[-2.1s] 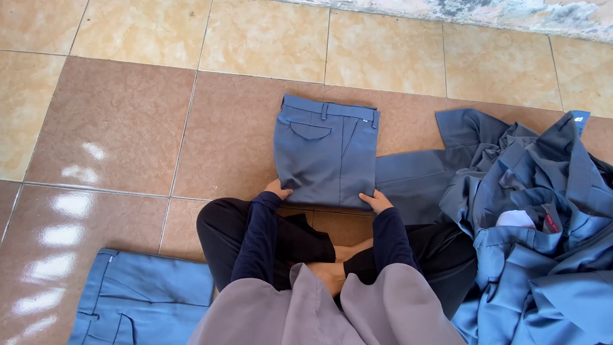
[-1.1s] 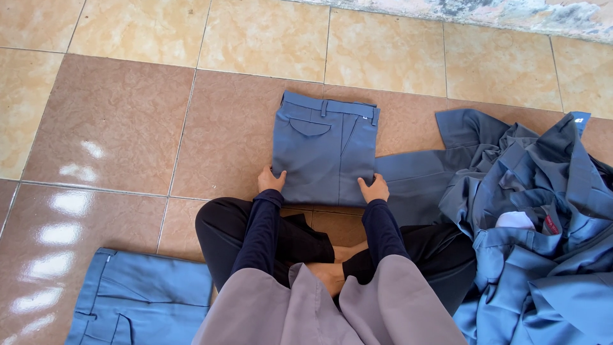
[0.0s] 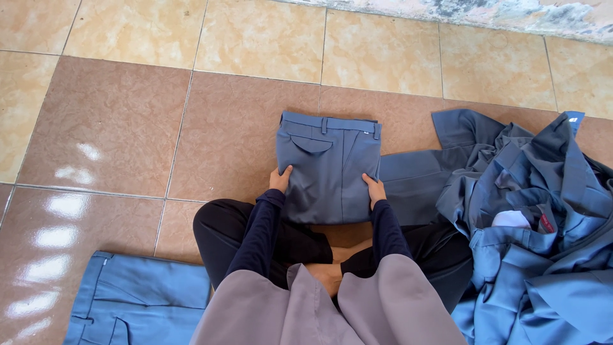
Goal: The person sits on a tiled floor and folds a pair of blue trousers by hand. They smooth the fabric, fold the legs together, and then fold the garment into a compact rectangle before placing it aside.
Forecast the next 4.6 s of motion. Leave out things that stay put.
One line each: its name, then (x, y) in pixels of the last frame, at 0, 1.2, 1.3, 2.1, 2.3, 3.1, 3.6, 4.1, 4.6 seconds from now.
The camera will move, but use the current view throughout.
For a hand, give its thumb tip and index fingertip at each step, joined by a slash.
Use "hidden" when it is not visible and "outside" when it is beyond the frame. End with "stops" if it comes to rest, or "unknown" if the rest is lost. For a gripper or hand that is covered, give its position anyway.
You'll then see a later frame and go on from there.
blue trousers: (329, 170) (202, 198) (186, 208) (143, 319) (151, 309) (147, 317) stops
left hand: (293, 163)/(287, 163) (121, 247)/(137, 257) (104, 267)/(122, 275) outside outside outside outside outside (147, 318)/(118, 330)
right hand: (361, 172)/(373, 178) (227, 185)/(254, 158) (208, 196)/(236, 168) (144, 291)/(140, 274) (174, 279)/(165, 258) (174, 275)/(152, 252) (156, 307)/(140, 293) (157, 306)/(140, 292) (149, 301)/(129, 282)

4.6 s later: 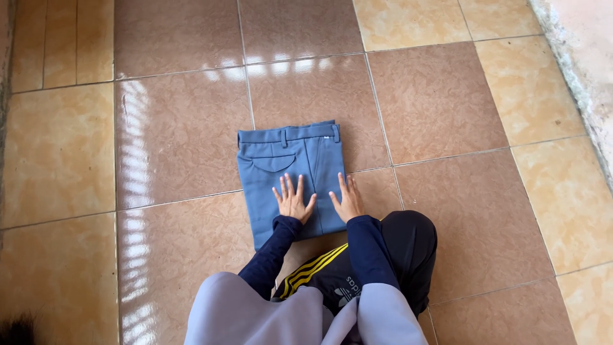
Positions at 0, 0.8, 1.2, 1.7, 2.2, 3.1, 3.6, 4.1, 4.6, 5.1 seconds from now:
left hand: (316, 195)/(301, 175) (461, 227)/(462, 192) (521, 289)/(531, 254) outside outside outside outside outside outside outside
right hand: (330, 193)/(340, 172) (476, 241)/(508, 230) (535, 312)/(578, 314) outside outside outside outside outside outside outside

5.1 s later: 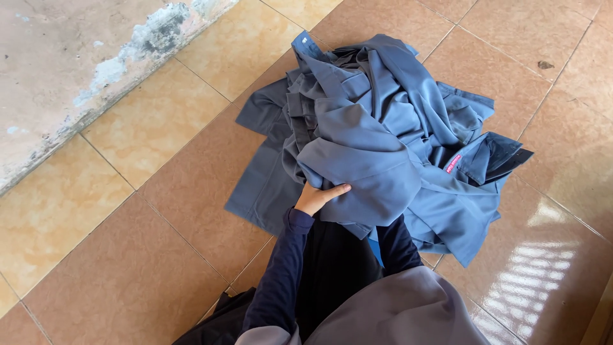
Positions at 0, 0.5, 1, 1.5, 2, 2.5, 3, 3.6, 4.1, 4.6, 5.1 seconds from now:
blue trousers: (364, 168) (327, 163) (234, 197) (199, 251) (204, 242) (194, 244) (192, 250) (199, 250) (206, 248) (201, 245) (206, 243)
left hand: (350, 191)/(332, 163) (310, 194)/(288, 168) (189, 254)/(158, 240) (152, 301)/(117, 335) (217, 263)/(186, 255) (175, 285)/(171, 289) (154, 300)/(135, 295) (180, 269)/(177, 269) (197, 257)/(189, 253) (132, 296)/(106, 292) (128, 305)/(104, 314)
right hand: (368, 176)/(380, 156) (346, 186)/(351, 164) (221, 217)/(219, 194) (189, 265)/(191, 231) (234, 248)/(224, 232) (215, 265)/(214, 236) (223, 253)/(216, 222) (221, 241)/(221, 232) (220, 246)/(219, 245) (231, 266)/(226, 252) (223, 221)/(229, 218)

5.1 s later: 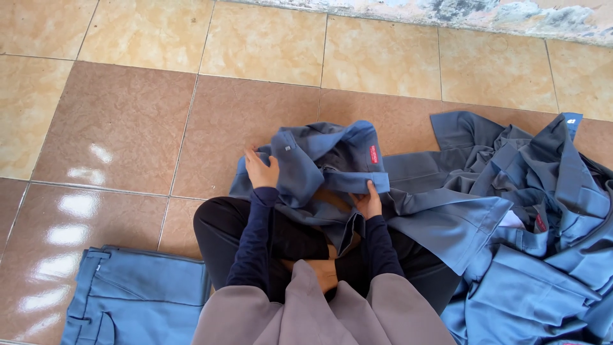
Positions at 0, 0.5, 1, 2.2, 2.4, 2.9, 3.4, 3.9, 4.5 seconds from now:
blue trousers: (321, 172) (322, 174) (320, 174) (328, 177) (325, 168) (322, 163) (341, 165) (377, 137) (344, 157)
left hand: (269, 158)/(255, 147) (296, 163)/(276, 165) (285, 152)/(283, 137) (318, 146)/(308, 128) (308, 133)/(293, 111) (304, 129)/(285, 102) (350, 159)/(335, 136) (334, 151)/(306, 146) (304, 147)/(271, 149)
right hand: (368, 178)/(364, 178) (357, 181)/(364, 187) (371, 177)/(376, 170) (329, 185)/(335, 159) (338, 188)/(356, 173) (326, 209)/(318, 211) (306, 185)/(325, 173) (401, 120)/(421, 121) (355, 179)/(372, 167)

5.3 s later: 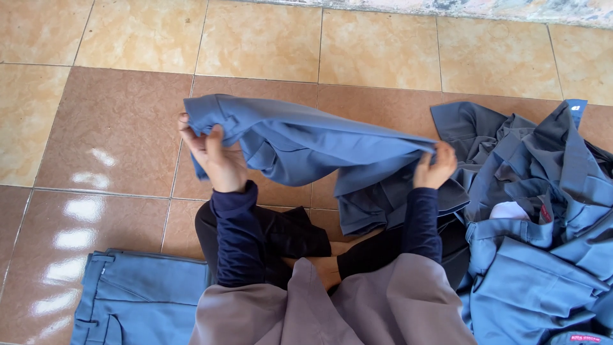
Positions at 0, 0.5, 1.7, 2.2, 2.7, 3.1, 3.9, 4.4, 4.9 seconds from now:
blue trousers: (330, 149) (341, 160) (335, 139) (331, 141) (330, 142) (328, 144) (289, 138) (279, 144) (297, 140)
left hand: (220, 124)/(191, 122) (214, 144)/(213, 152) (303, 195)/(306, 182) (312, 188)/(317, 176) (316, 192)/(318, 180) (287, 167)/(288, 167) (217, 108)/(214, 111) (173, 105)/(149, 123) (213, 109)/(200, 104)
right hand: (429, 151)/(432, 146) (411, 172)/(408, 168) (369, 177)/(370, 176) (355, 182)/(356, 182) (353, 186)/(353, 185) (358, 186)/(358, 185) (407, 163)/(419, 153) (420, 162)/(432, 159) (450, 134)/(449, 129)

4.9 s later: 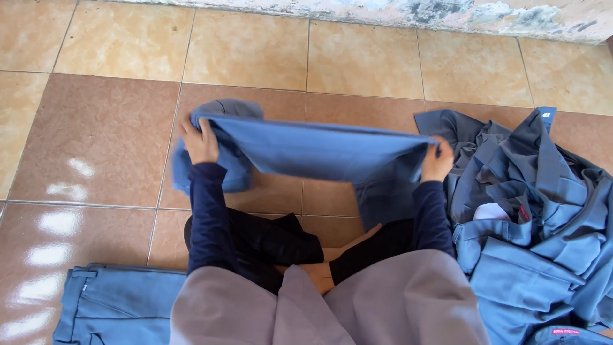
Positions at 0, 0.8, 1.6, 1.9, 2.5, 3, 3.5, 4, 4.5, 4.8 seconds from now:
blue trousers: (287, 149) (271, 143) (243, 147) (248, 145) stops
left hand: (201, 118)/(188, 113) (258, 171)/(244, 159) (221, 182)/(216, 179) (230, 184)/(232, 184) (248, 186)/(247, 182) (247, 175)/(243, 178) (251, 188)/(248, 182) stops
right hand: (434, 142)/(433, 136) (380, 190)/(384, 177) (375, 187)/(379, 180) (393, 181)/(398, 182) (393, 182)/(410, 189) (407, 174)/(415, 170) (396, 177)/(405, 180) (360, 185)/(365, 176) (363, 182)/(364, 182) (357, 190)/(360, 186)

